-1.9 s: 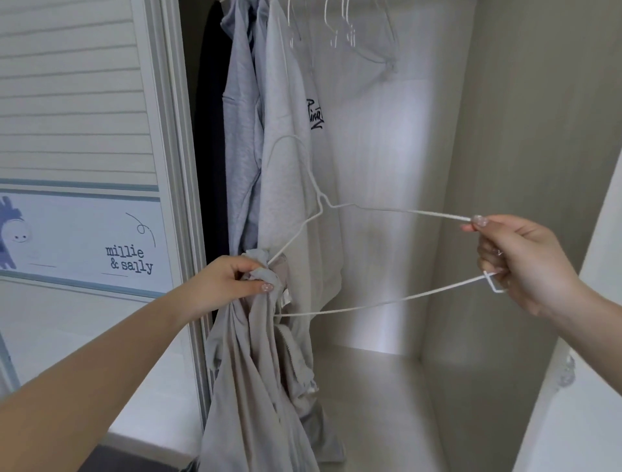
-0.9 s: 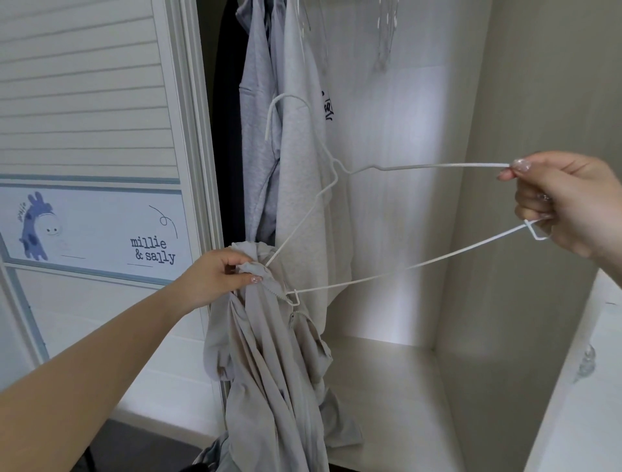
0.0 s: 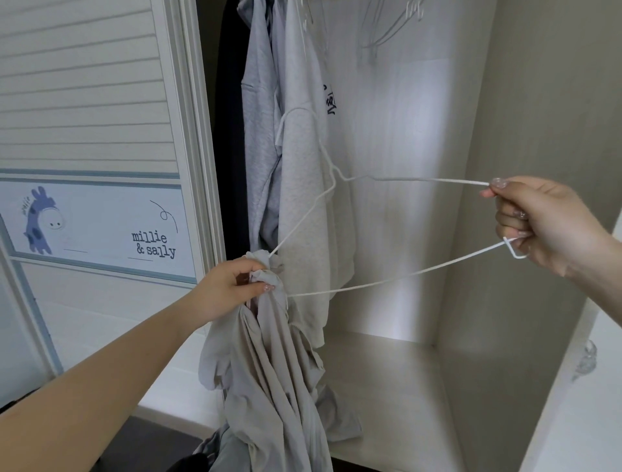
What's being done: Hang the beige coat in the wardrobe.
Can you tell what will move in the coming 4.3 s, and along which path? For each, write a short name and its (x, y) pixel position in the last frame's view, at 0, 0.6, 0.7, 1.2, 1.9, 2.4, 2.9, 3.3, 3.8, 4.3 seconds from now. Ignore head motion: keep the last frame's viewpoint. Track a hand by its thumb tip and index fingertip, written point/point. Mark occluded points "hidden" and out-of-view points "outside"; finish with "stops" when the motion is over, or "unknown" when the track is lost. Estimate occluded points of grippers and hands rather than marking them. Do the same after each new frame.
beige zip coat: (267, 375) (288, 360) (288, 359) (266, 372) (269, 393) (304, 396) (368, 354) (385, 348) (438, 250) (373, 155)
white wire hanger: (369, 224) (336, 274) (335, 272) (332, 280) (277, 291) (298, 296) (375, 228) (381, 219) (388, 87) (352, 21)
left hand: (268, 287)/(267, 285) (290, 253)/(298, 245) (287, 252)/(295, 244) (277, 256)/(285, 250) (236, 281)/(226, 277) (299, 309)/(278, 301) (314, 254)/(294, 252) (336, 225)/(321, 219) (353, 161)/(358, 167) (314, 25)/(324, 39)
right hand: (491, 182)/(482, 196) (419, 259)/(419, 235) (409, 296)/(400, 276) (291, 409)/(286, 379) (346, 415)/(348, 390) (372, 329)/(389, 324) (437, 284)/(473, 291) (426, 256)/(417, 265) (468, 139)/(405, 109) (341, 94)/(355, 45)

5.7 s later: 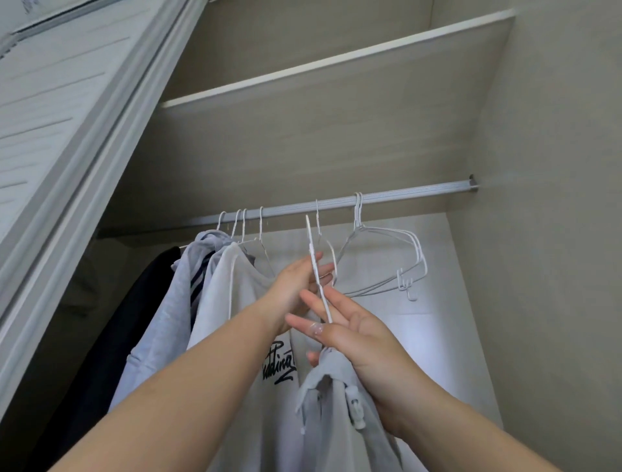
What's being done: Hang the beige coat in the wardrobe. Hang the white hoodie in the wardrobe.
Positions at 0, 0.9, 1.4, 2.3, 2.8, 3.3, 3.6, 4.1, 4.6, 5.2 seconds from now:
beige zip coat: (345, 418) (263, 333) (261, 342) outside stops
white wire hanger: (321, 287) (265, 228) (270, 242) (173, 280) hidden hidden hidden hidden hidden hidden
left hand: (319, 255)/(330, 258) (260, 236)/(265, 228) (252, 281)/(258, 249) outside unknown
right hand: (304, 327)/(314, 279) (256, 225)/(267, 222) (257, 245)/(274, 246) outside unknown

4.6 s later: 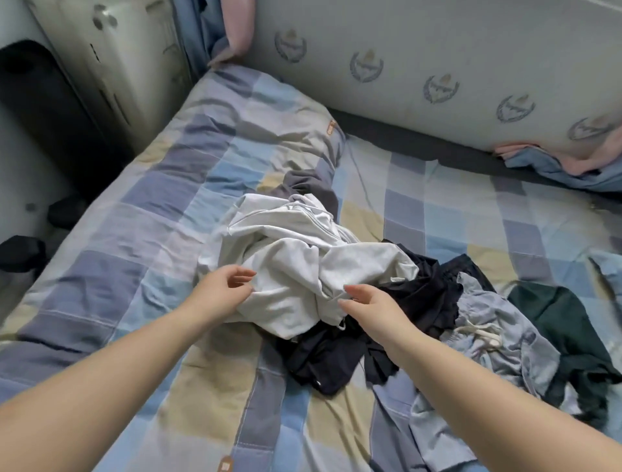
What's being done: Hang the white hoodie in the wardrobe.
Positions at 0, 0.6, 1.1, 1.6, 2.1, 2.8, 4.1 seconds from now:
white hoodie with blue letters: (301, 263) (285, 262) (280, 275) (300, 306) (391, 387) hidden hidden
left hand: (251, 285)/(258, 274) (269, 296)/(262, 281) (270, 297)/(274, 297) (296, 347)/(311, 323) outside unknown
right hand: (336, 298)/(341, 281) (284, 275)/(301, 270) (298, 321)/(282, 313) (331, 357)/(335, 364) (447, 373)/(442, 374) unknown

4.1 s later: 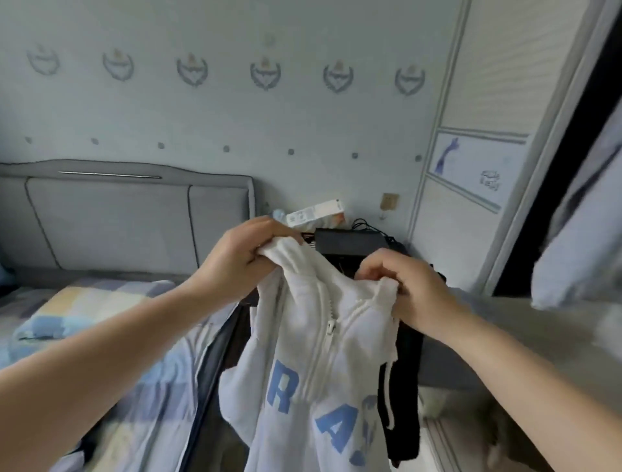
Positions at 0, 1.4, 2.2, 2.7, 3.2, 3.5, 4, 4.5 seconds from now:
white hoodie with blue letters: (316, 365) (606, 223) outside outside outside outside (568, 273) (559, 253)
left hand: (272, 255)/(299, 241) (602, 182)/(593, 168) outside outside outside outside (618, 236)/(612, 226) (606, 231)/(601, 215)
right hand: (362, 295)/(352, 281) outside outside outside outside outside outside outside

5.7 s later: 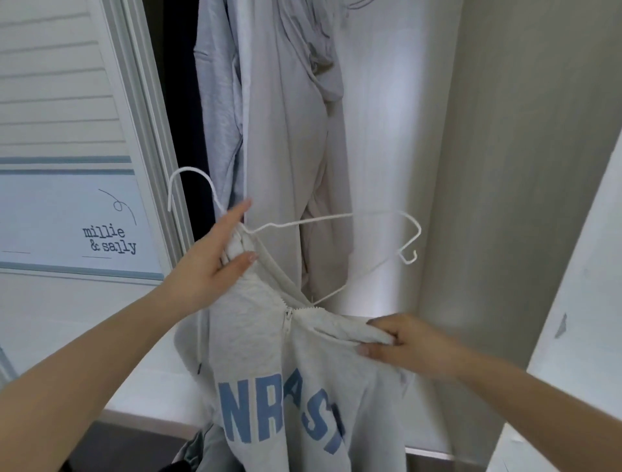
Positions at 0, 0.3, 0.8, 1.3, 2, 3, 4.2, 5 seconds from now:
white hoodie with blue letters: (292, 380) (304, 393) (349, 406) (363, 404) (385, 371) (354, 120) (322, 66) (286, 50)
white wire hanger: (311, 248) (305, 287) (347, 302) (356, 292) (379, 252) (361, 40) outside outside
left hand: (256, 252)/(260, 207) (261, 280)/(269, 264) (350, 321)/(360, 310) (351, 295)/(363, 291) (315, 269)/(310, 225) outside outside outside
right hand: (355, 349)/(369, 358) (405, 351)/(416, 331) (380, 291)/(353, 284) (380, 318)/(392, 337) (412, 266)/(417, 287) (342, 108)/(344, 63) (309, 23)/(297, 6) outside

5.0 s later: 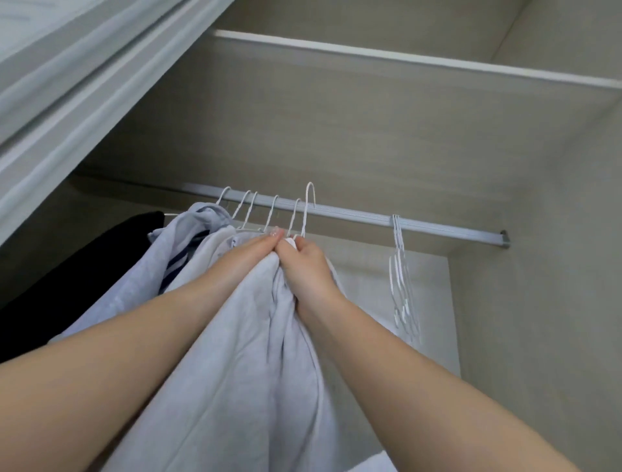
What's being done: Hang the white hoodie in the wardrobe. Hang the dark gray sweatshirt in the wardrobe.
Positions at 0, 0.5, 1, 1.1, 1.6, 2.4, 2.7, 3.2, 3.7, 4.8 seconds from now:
white hoodie with blue letters: (258, 375) (288, 352) (280, 386) (271, 404) outside hidden hidden hidden hidden hidden
white wire hanger: (303, 236) (318, 233) (294, 237) (294, 237) (294, 237) hidden hidden hidden hidden hidden
left hand: (271, 232)/(280, 239) (305, 256)/(313, 237) (290, 293)/(291, 250) (275, 307)/(279, 262) outside/(191, 440) unknown
right hand: (272, 242)/(270, 249) (302, 240)/(300, 247) (282, 275)/(284, 244) (267, 314)/(266, 269) outside/(277, 388) unknown

